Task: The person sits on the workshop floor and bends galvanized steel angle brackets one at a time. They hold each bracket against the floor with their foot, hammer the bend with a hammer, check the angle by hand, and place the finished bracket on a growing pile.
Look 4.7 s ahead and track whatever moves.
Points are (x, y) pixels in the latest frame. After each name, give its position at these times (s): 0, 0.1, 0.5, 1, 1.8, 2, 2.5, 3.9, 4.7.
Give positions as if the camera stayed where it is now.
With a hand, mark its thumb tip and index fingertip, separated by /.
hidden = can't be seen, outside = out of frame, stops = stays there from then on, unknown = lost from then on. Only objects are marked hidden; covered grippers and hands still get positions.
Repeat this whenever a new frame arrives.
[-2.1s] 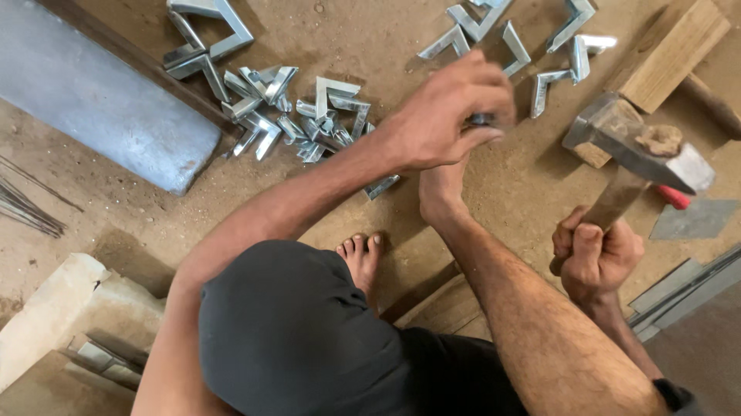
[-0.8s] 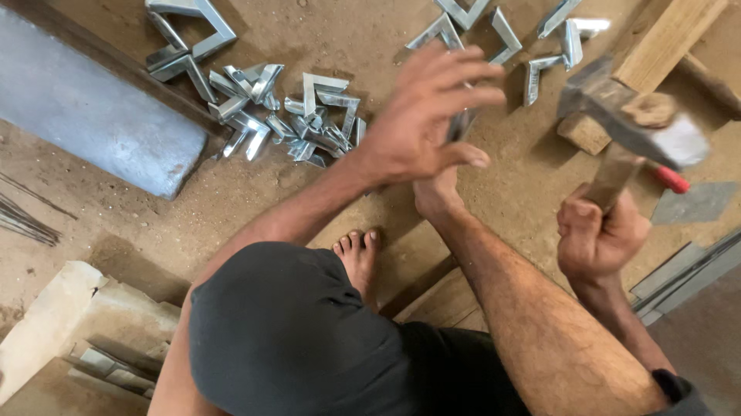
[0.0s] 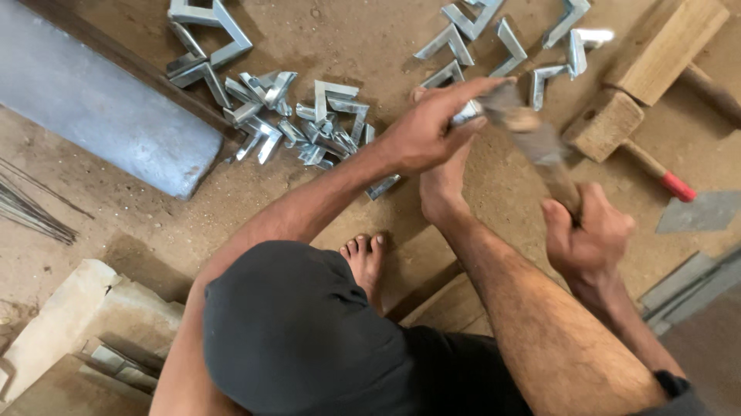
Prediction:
steel hammer with wooden handle: (542, 156) (616, 168) (633, 162) (620, 164) (531, 151) (517, 172) (680, 263) (611, 161) (699, 256)
galvanized steel angle bracket: (469, 112) (489, 97) (539, 50) stops
galvanized steel angle bracket: (326, 91) (326, 91) (340, 92) (477, 109) (463, 109) (475, 107) (467, 114) (476, 17) (476, 17)
galvanized steel angle bracket: (355, 111) (355, 111) (355, 111) (355, 111) (355, 111) (355, 111) (355, 111) (357, 123) (474, 107)
left hand: (483, 129)/(514, 77) (493, 115)/(517, 60) (321, 103)/(325, 74) (502, 129)/(491, 100) (485, 129)/(497, 96) (486, 128)/(499, 93) (498, 123)/(502, 110) (361, 133)/(368, 123) (488, 120)/(497, 94)
right hand: (547, 193)/(563, 197) (575, 209)/(572, 215) (595, 209)/(570, 219) (580, 198)/(561, 211) (516, 175)/(535, 166) (540, 207)/(556, 201) (448, 116)/(448, 100) (431, 112)/(450, 90) (436, 113)/(446, 102)

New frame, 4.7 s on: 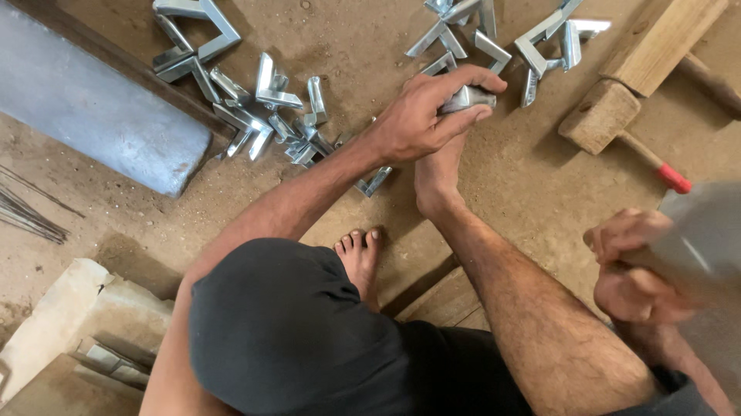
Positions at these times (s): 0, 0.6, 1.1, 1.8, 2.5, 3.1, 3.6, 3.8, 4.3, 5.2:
steel hammer with wooden handle: (695, 248) (546, 165) (641, 140) (515, 142) (647, 146) (611, 159) (690, 242) (522, 138) (536, 187) (538, 135)
galvanized steel angle bracket: (468, 99) (466, 101) (464, 112) (460, 99) (473, 47) stops
galvanized steel angle bracket: hidden hidden (348, 144) (348, 144) (346, 137) (438, 81) (471, 99) (457, 100) (470, 97) (458, 102)
left hand: (483, 113)/(492, 86) (482, 116)/(496, 85) (488, 137)/(492, 99) (471, 116)/(500, 71) (407, 99)/(380, 67) (443, 111)/(423, 86) (478, 116)/(489, 83) (473, 118)/(490, 80) (482, 112)/(491, 75) (482, 118)/(502, 76)
right hand: (431, 107)/(441, 95) (542, 187)/(563, 186) (605, 208)/(585, 214) (544, 187)/(558, 178) (598, 198)/(572, 203) (573, 212)/(556, 219) (432, 114)/(446, 99) (437, 118)/(454, 102) (437, 109)/(447, 96) (421, 117)/(427, 115)

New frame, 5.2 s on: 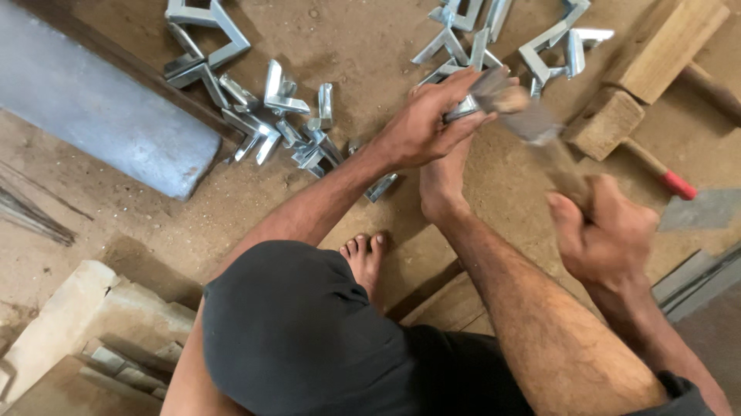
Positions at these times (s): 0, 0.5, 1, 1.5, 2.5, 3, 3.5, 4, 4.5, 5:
steel hammer with wooden handle: (542, 141) (649, 155) (641, 142) (623, 165) (535, 148) (704, 245) (562, 199) (648, 163) (566, 150) (624, 157)
galvanized steel angle bracket: (463, 109) (500, 95) (446, 66) stops
galvanized steel angle bracket: (325, 104) (325, 104) (339, 109) (459, 105) (465, 108) (469, 108) (479, 106) (476, 105) (472, 104) hidden
left hand: (487, 124)/(506, 83) (503, 122)/(519, 40) (367, 159)/(362, 142) (456, 121)/(448, 99) (480, 120)/(496, 73) (499, 117)/(499, 102) (495, 123)/(513, 76) (493, 142)/(495, 111) (500, 117)/(518, 66) (341, 129)/(343, 112)
right hand: (425, 123)/(432, 121) (595, 214)/(575, 217) (591, 203)/(563, 215) (575, 200)/(555, 215) (555, 198)/(589, 163) (446, 133)/(452, 118) (548, 203)/(564, 200) (435, 121)/(445, 99) (430, 118)/(445, 100) (435, 125)/(428, 92)

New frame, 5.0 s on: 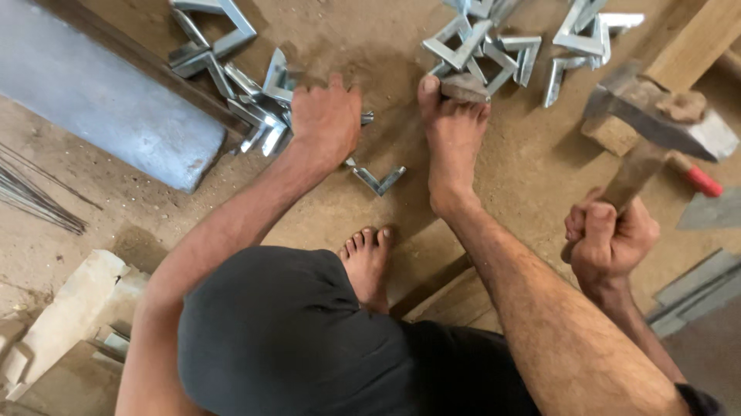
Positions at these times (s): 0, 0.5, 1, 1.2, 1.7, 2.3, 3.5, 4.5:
steel hammer with wooden handle: (646, 153) (647, 155) (636, 150) (629, 155) (643, 151) (717, 210) (721, 171) (701, 140)
galvanized steel angle bracket: (330, 127) (488, 80) outside stops
galvanized steel angle bracket: hidden hidden (402, 158) (402, 158) (397, 122) (487, 96) (485, 108) (521, 33)
left hand: (349, 119)/(351, 101) (474, 83)/(481, 44) (471, 111)/(477, 82) (438, 88)/(441, 75) (405, 119)/(394, 103) (497, 115)/(511, 71) (508, 130)/(509, 103) (429, 93)/(445, 64)
right hand: (446, 116)/(440, 81) (439, 119)/(443, 83) (432, 108)/(449, 82) (434, 112)/(449, 81) (442, 100)/(460, 79) (450, 104)/(461, 87) (455, 118)/(464, 102) (440, 117)/(454, 97)

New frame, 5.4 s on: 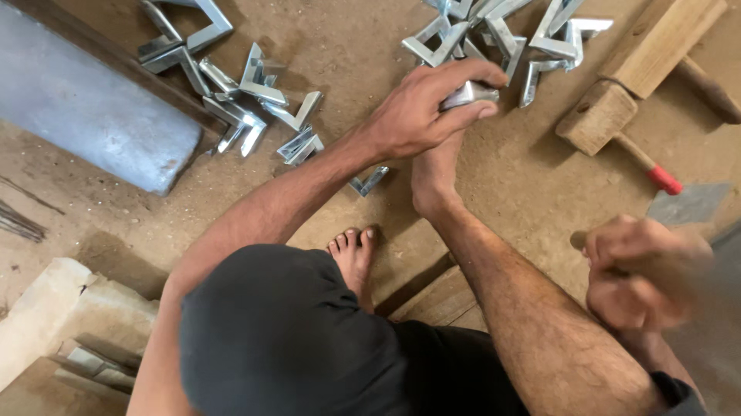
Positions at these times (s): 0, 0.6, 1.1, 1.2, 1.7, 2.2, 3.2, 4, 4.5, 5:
steel hammer with wooden handle: (683, 272) (517, 139) (612, 141) (675, 161) (615, 237) (662, 144) (680, 186) (603, 263) (659, 168) (633, 206)
galvanized steel angle bracket: (469, 95) (456, 99) (458, 111) (468, 113) (471, 95) (521, 49) hidden hidden hidden hidden
galvanized steel angle bracket: (296, 118) (296, 118) (296, 118) (296, 118) (296, 118) (345, 111) (474, 91) (470, 91) (465, 113) (470, 95)
left hand: (487, 113)/(499, 79) (467, 114)/(495, 74) (479, 140)/(492, 90) (494, 135)/(498, 104) (495, 111)/(514, 75) (469, 88)/(467, 37) (490, 111)/(499, 59) (480, 107)/(495, 61) (491, 128)/(496, 96) (490, 113)/(504, 74)
right hand: (431, 119)/(437, 104) (530, 184)/(547, 179) (539, 172)/(541, 176) (465, 130)/(470, 126) (565, 194)/(572, 183) (607, 197)/(579, 208) (431, 118)/(444, 102) (435, 113)/(438, 100) (451, 124)/(455, 112) (570, 191)/(573, 198)

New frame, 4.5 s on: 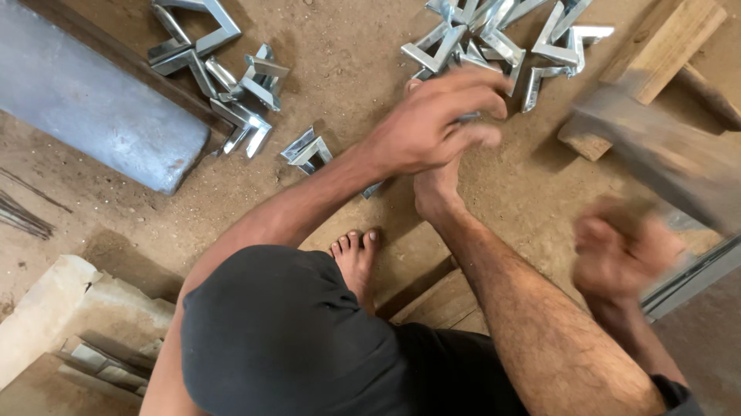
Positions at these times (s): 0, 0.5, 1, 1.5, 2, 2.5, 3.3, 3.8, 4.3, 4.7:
steel hammer with wooden handle: (660, 173) (634, 211) (639, 155) (613, 149) (618, 165) (594, 172) (611, 155) (547, 144) (648, 147) (636, 146)
galvanized steel angle bracket: (468, 117) (473, 100) (504, 45) hidden hidden hidden hidden hidden hidden hidden
galvanized steel angle bracket: (314, 150) (314, 150) (309, 148) (305, 145) (463, 97) (468, 97) (468, 101) (460, 100) (537, 60) hidden
galvanized steel angle bracket: (370, 191) (370, 191) (370, 191) (370, 191) (370, 191) (370, 191) (370, 191) (370, 191) (370, 191) (345, 180)
left hand: (493, 132)/(498, 100) (492, 118)/(507, 79) (486, 87)/(477, 25) (327, 158)/(332, 145) (494, 111)/(494, 88) (478, 112)/(493, 76) (467, 134)/(485, 93) (486, 118)/(497, 85) (505, 117)/(518, 33) (349, 206)/(375, 194)
right hand: (454, 128)/(458, 116) (571, 196)/(575, 202) (589, 211)/(573, 218) (579, 206)/(562, 219) (590, 220)/(573, 228) (562, 200)/(574, 196) (565, 195)/(567, 199) (536, 185)/(574, 164) (583, 202)/(565, 210) (584, 190)/(565, 201)

